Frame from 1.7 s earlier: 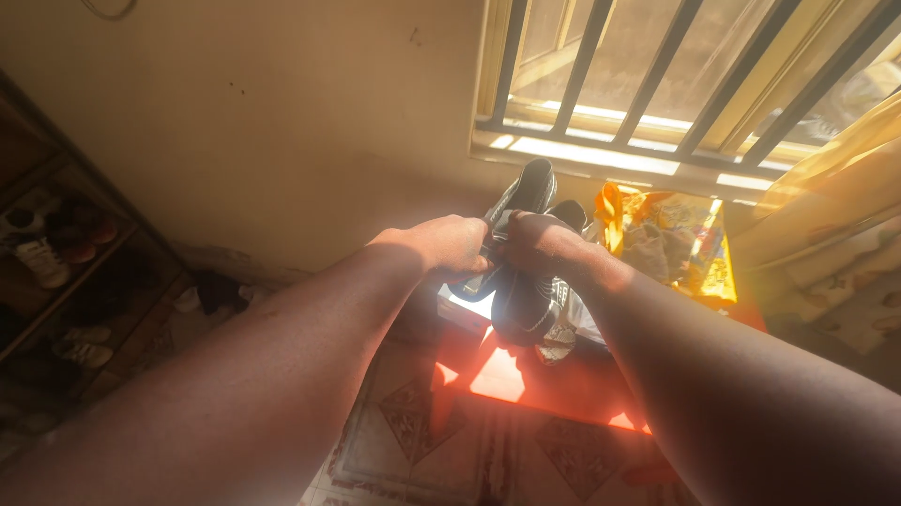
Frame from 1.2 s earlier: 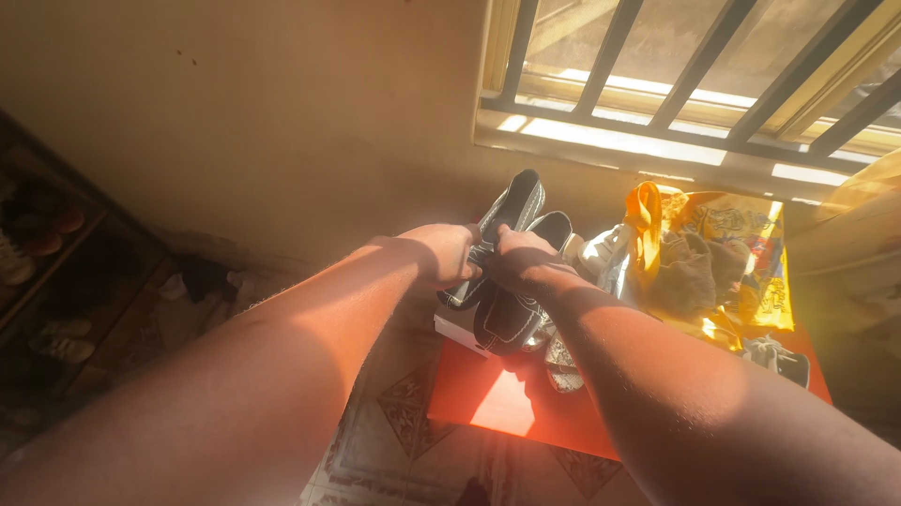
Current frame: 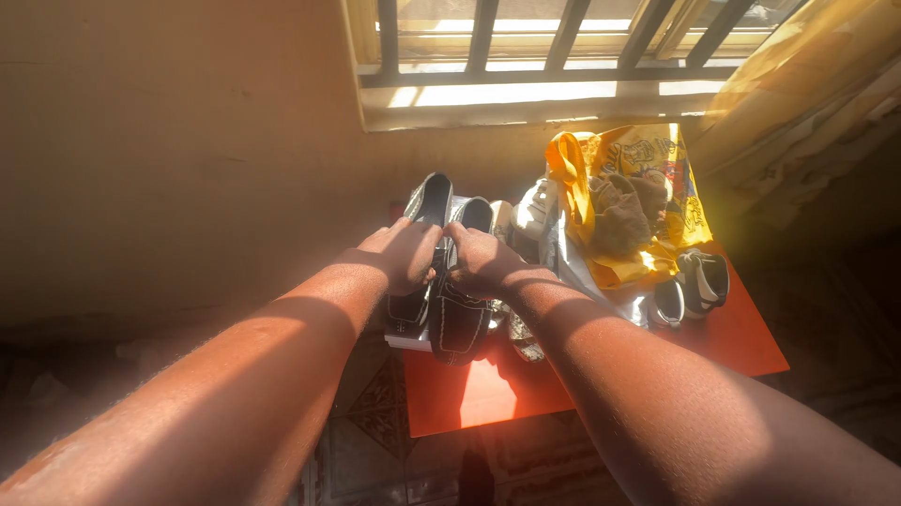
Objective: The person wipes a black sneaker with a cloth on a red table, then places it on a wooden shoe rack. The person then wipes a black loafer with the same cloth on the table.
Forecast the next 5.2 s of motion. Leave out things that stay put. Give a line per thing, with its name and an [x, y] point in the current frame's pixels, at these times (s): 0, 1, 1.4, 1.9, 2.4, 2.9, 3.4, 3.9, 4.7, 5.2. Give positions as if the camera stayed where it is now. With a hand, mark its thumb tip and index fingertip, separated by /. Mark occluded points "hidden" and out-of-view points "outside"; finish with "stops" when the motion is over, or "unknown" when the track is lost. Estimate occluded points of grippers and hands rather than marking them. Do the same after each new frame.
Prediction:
black loafer with white stitching: [420, 246] [405, 276] [406, 275] [407, 271] [416, 272] [382, 267] [362, 201] [368, 211] [442, 212] [404, 193]
brown wiping cloth: [624, 211] [624, 211] [624, 211] [649, 199] [639, 203] [601, 189] [520, 190] [475, 225] [570, 278] [517, 254]
left hand: [429, 274]/[430, 238] [407, 246]/[416, 252] [414, 269]/[412, 267] [421, 268]/[411, 266] [449, 254]/[429, 265] [398, 255]/[389, 253] [336, 156]/[326, 173] [288, 190]/[296, 204] [419, 119]/[449, 210] [446, 126]/[436, 193]
right hand: [455, 269]/[446, 237] [523, 249]/[520, 226] [539, 240]/[540, 218] [592, 217]/[608, 186] [595, 232]/[591, 211] [584, 173]/[590, 166] [566, 141]/[551, 138] [525, 146]/[515, 168] [564, 145]/[547, 158] [533, 131]/[514, 143]

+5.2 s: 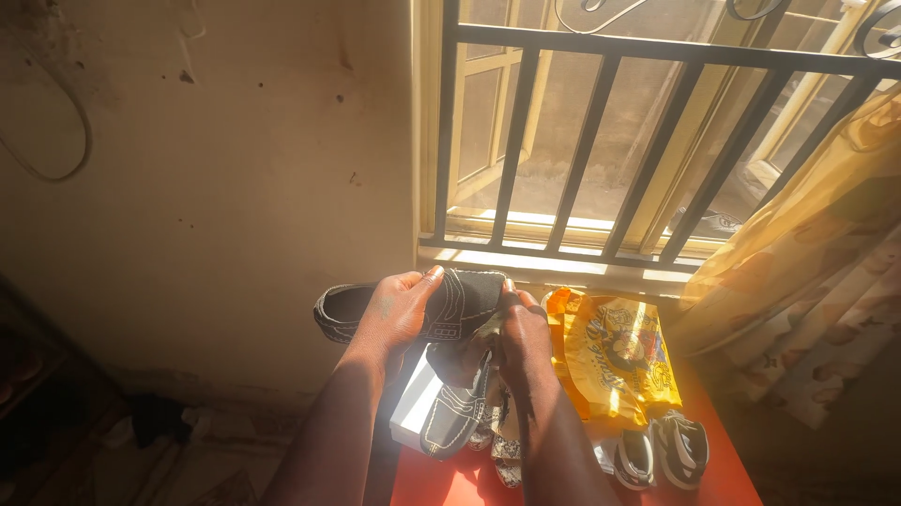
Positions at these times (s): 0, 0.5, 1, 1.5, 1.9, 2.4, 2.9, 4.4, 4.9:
black loafer with white stitching: [415, 306] [455, 312] [478, 305] [460, 314] [469, 313] [478, 311] [471, 306] [434, 332] [452, 340]
brown wiping cloth: [476, 358] [509, 375] [521, 379] [512, 384] [508, 388] [513, 390] [515, 392] [527, 419] [541, 385]
left hand: [444, 272]/[432, 309] [403, 281]/[397, 272] [405, 285]/[394, 268] [377, 277]/[371, 305] [390, 278]/[381, 286] [386, 287]/[391, 275] [449, 323]/[440, 271] [364, 284]/[352, 309] [397, 318]/[368, 323]
right hand: [506, 283]/[499, 289] [560, 300]/[545, 309] [575, 302]/[568, 298] [565, 311]/[548, 318] [571, 320]/[547, 319] [581, 321]/[570, 314] [560, 330]/[571, 331] [514, 357]/[515, 363] [534, 351]/[518, 344]

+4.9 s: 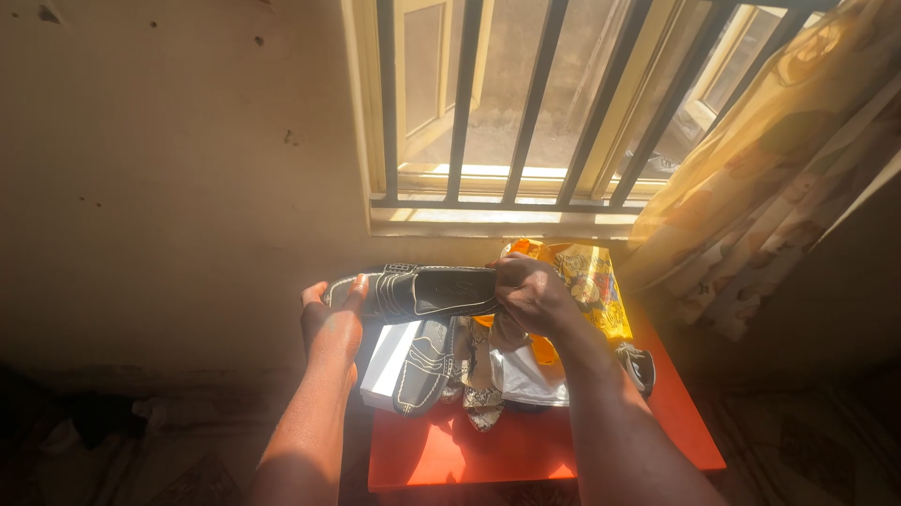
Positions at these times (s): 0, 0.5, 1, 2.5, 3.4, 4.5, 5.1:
black loafer with white stitching: [415, 294] [403, 279] [427, 287] [409, 254] [403, 268] [402, 327] [374, 371]
brown wiping cloth: [507, 326] [475, 381] [458, 390] [438, 342] [459, 249] [433, 272] [463, 283]
left hand: [356, 278]/[325, 285] [374, 267]/[386, 273] [436, 284]/[410, 308] [334, 235]/[394, 238] [341, 273]/[387, 262] [392, 293]/[453, 281] [411, 277]/[443, 292]
right hand: [498, 295]/[482, 290] [485, 318]/[482, 325] [466, 339]/[466, 336] [441, 368]/[416, 322] [485, 227]/[489, 204] [417, 317]/[410, 306] [420, 316]/[421, 295]

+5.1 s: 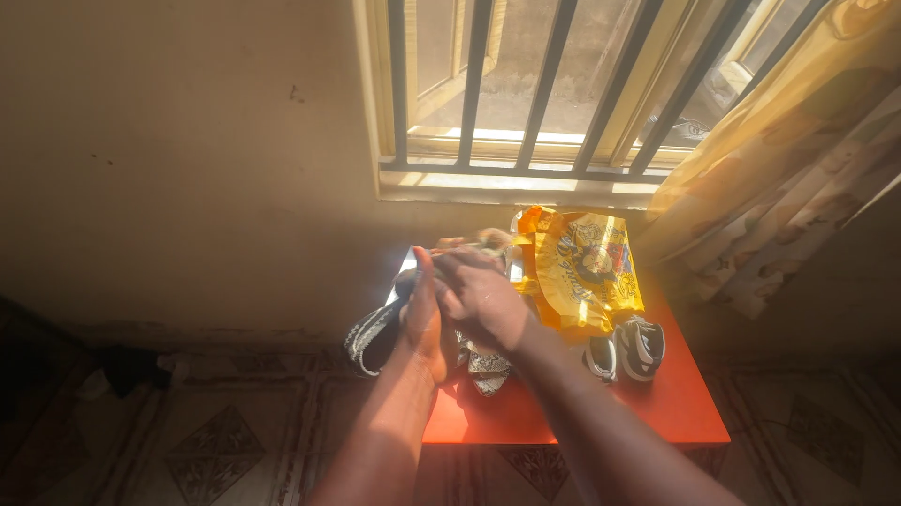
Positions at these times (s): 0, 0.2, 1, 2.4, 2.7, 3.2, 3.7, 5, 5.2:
black loafer with white stitching: [383, 332] [391, 317] [401, 308] [446, 287] [434, 289] [441, 278] [416, 263] [377, 337] [380, 320]
brown wiping cloth: [476, 246] [479, 254] [480, 254] [464, 238] [467, 254] [468, 226] [442, 231] [482, 228] [464, 214]
left hand: [421, 237]/[455, 254] [431, 245]/[464, 255] [463, 234]/[461, 262] [377, 251]/[459, 241] [372, 259]/[442, 260] [370, 246]/[453, 233] [353, 237]/[423, 229] [382, 243]/[441, 222] [391, 231]/[460, 211]
right hand: [430, 278]/[432, 258] [444, 277]/[445, 256] [491, 255]/[482, 262] [461, 263]/[462, 233] [433, 300]/[427, 272] [465, 244]/[463, 221] [419, 264]/[417, 242] [404, 264]/[400, 243] [414, 233]/[420, 213]

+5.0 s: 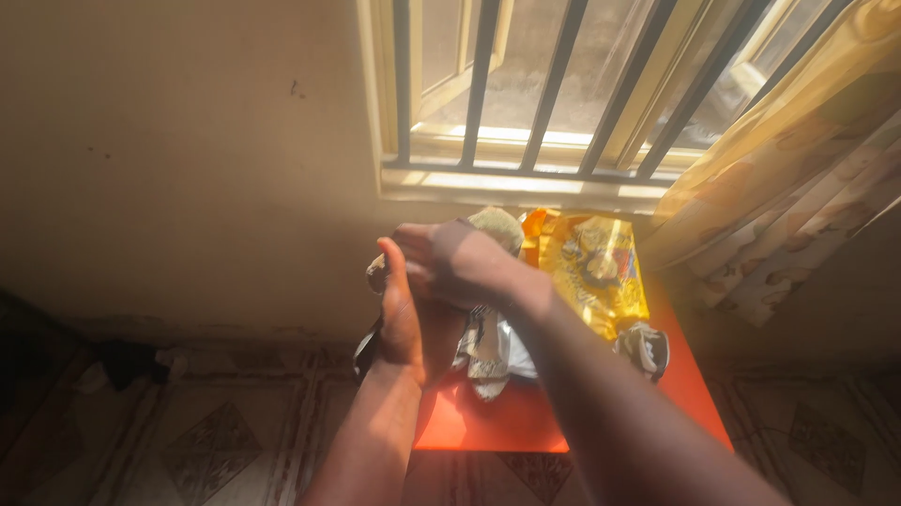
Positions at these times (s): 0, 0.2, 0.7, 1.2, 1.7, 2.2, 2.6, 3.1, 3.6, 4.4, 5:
black loafer with white stitching: [374, 342] [379, 325] [367, 330] [438, 275] [406, 248] [425, 254] [396, 248] [430, 224] [435, 228] [383, 241] [404, 281]
brown wiping cloth: [486, 232] [467, 216] [490, 231] [469, 198] [443, 222] [461, 183] [434, 210] [465, 203] [473, 194] [417, 219] [373, 225]
left hand: [383, 245]/[443, 224] [392, 234]/[464, 214] [382, 233]/[459, 220] [377, 232]/[466, 226] [339, 236]/[408, 217] [377, 221]/[442, 212] [338, 235]/[409, 222] [386, 209]/[427, 208] [461, 262]/[466, 258] [404, 267]/[399, 237] [381, 234]/[392, 245]
right hand: [405, 267]/[401, 245] [416, 234]/[422, 214] [409, 246]/[396, 234] [469, 190]/[471, 193] [429, 247]/[460, 212] [431, 182]/[449, 181] [425, 233]/[429, 231] [457, 229]/[453, 221] [462, 212]/[468, 189] [419, 259]/[419, 238] [404, 235]/[390, 216]

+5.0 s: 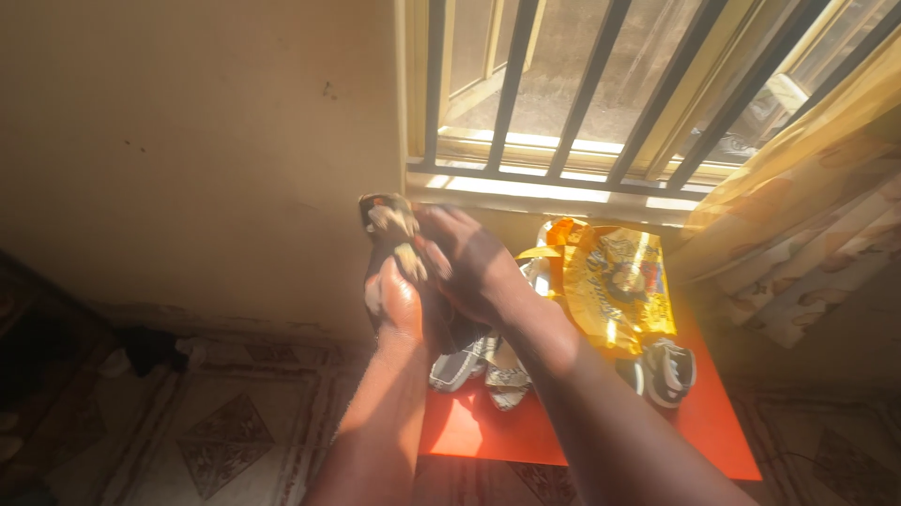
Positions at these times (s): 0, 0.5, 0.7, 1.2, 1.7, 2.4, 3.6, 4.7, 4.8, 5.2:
black loafer with white stitching: [422, 288] [407, 250] [396, 254] [382, 246] [388, 283] [368, 293] [390, 283] [456, 252] [466, 253] [461, 243]
brown wiping cloth: [397, 232] [417, 213] [396, 226] [428, 249] [425, 262] [428, 251] [493, 213] [507, 216] [510, 231] [514, 194]
left hand: [402, 240]/[412, 252] [361, 249]/[376, 251] [356, 255]/[378, 250] [355, 246]/[383, 256] [426, 262]/[432, 243] [431, 264]/[442, 270] [446, 252]/[478, 264] [426, 228]/[448, 245] [435, 215]/[464, 241] [512, 225]/[489, 214]
right hand: [427, 243]/[414, 223] [414, 238]/[432, 220] [416, 246]/[411, 227] [434, 272]/[433, 236] [439, 291]/[431, 264] [450, 274]/[434, 230] [486, 206]/[478, 232] [498, 189]/[484, 201] [500, 193]/[484, 204] [516, 185]/[493, 193]

